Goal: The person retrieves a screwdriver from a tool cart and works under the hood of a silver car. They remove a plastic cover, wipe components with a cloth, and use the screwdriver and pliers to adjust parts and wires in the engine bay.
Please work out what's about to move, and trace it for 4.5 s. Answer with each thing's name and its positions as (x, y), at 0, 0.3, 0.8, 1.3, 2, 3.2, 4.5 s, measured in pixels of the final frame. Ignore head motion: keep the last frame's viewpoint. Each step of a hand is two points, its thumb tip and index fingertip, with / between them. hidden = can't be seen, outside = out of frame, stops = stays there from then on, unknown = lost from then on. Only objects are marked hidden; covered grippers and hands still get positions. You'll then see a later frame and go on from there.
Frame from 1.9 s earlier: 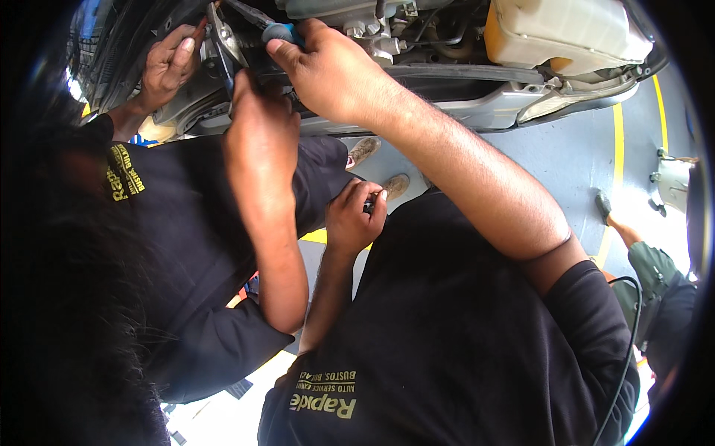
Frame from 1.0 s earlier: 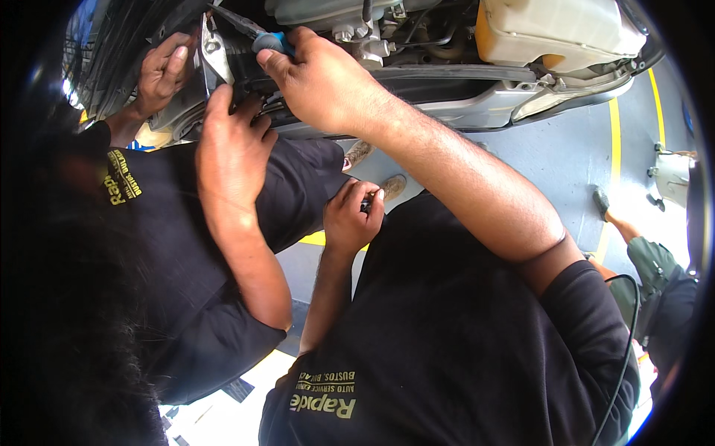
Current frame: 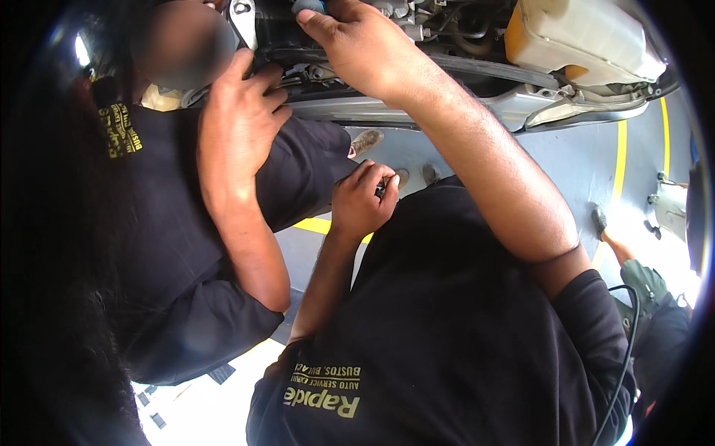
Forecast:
white, navy and red cloth: (381, 190) (381, 184) (357, 116) (356, 72) (346, 61) hidden (326, 46)
left hand: (391, 177)/(388, 178) (394, 172)/(390, 171) (322, 69)/(332, 67) (283, 15)/outside outside outside outside
right hand: (300, 9)/(324, 22) (308, 37)/(307, 19) (319, 55)/(297, 12) (301, 11)/(320, 39) (298, 18)/(314, 35) (289, 59)/(316, 27) (328, 42)/(351, 38)

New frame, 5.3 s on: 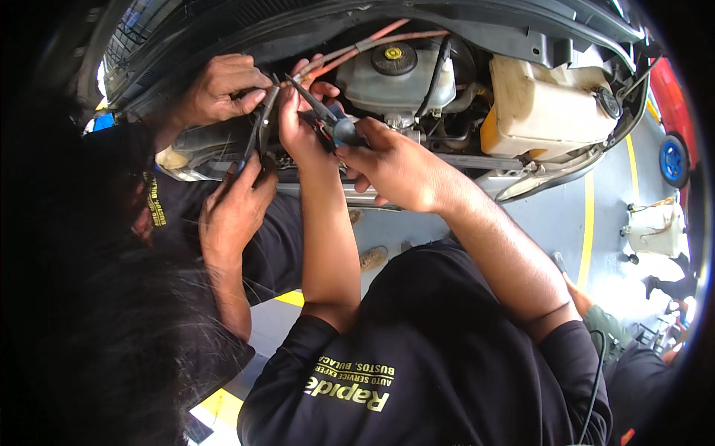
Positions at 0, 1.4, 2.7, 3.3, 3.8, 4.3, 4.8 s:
blue-handled long-nose pliers: (336, 125) (317, 143) (322, 147) (358, 141) (370, 138) (372, 144) (385, 116)
white, navy and red cloth: (328, 136) (359, 149) (355, 156) (350, 156) (361, 151) (358, 152) (363, 127)
bundle of orange-red wires: (352, 50) (326, 72) (355, 65) (363, 55) (335, 68) (333, 73) (349, 36)
left hand: (285, 90)/(304, 60) (274, 100)/(293, 67) (282, 104)/(305, 75) (284, 105)/(307, 92) (291, 103)/(315, 90) (292, 97)/(313, 79) (295, 66)/(317, 49)
right hand: (346, 153)/(355, 139) (314, 185)/(318, 149) (326, 185)/(327, 161) (377, 171)/(369, 121) (391, 166)/(387, 119) (388, 161)/(380, 138) (406, 134)/(402, 112)

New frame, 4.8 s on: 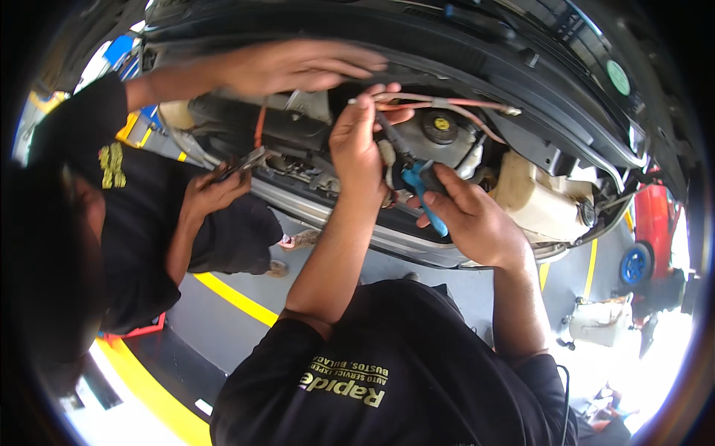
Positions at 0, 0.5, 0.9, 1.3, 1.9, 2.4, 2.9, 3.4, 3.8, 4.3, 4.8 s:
blue-handled long-nose pliers: (414, 172) (561, 135) (556, 68) (557, 55) (502, 2) outside (432, 1) stops
white, navy and red cloth: (392, 173) (387, 178) (384, 188) (366, 200) (319, 296) (297, 315) (313, 299) (338, 335) (361, 365) (360, 375) (399, 351)
bundle of orange-red wires: (428, 101) (434, 107) (436, 116) (427, 115) stops
left hand: (360, 96)/(382, 89) (362, 98)/(371, 94) (377, 116)/(374, 113) (363, 134)/(357, 120) (319, 254)/(317, 251) (293, 274)/(291, 272) (316, 257)/(313, 257) (374, 278)/(372, 276) (382, 322)/(380, 321) (381, 330)/(381, 325) (460, 382)/(470, 331)
right hand: (428, 193)/(426, 172) (564, 165)/(573, 127) (557, 86)/(565, 53) (562, 75)/(568, 47) (505, 23)/outside (414, 10)/outside outside unknown

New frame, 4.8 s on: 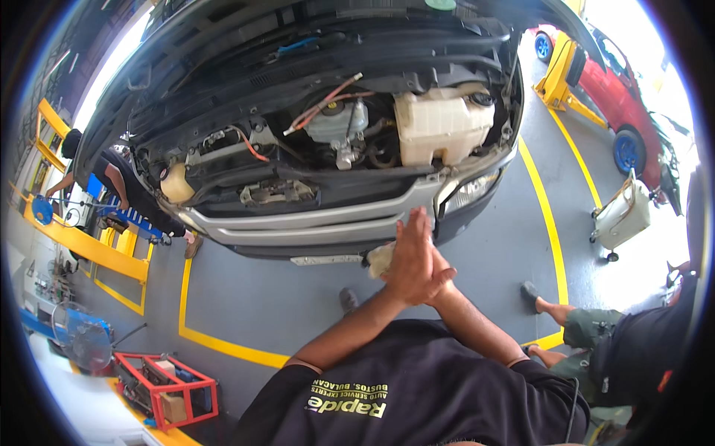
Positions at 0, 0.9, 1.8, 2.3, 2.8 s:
white, navy and red cloth: (381, 262) (390, 19) hidden hidden hidden
bundle of orange-red wires: (321, 106) (344, 95) (330, 133) (321, 117) (302, 105)
left hand: (456, 271)/(426, 216) (341, 99)/(341, 85) (330, 108)/(333, 98) (320, 105)/(321, 91) (328, 91)/(319, 71)
right hand: (438, 239)/(410, 220) (392, 91)/(369, 60) (400, 80)/(372, 50) unknown

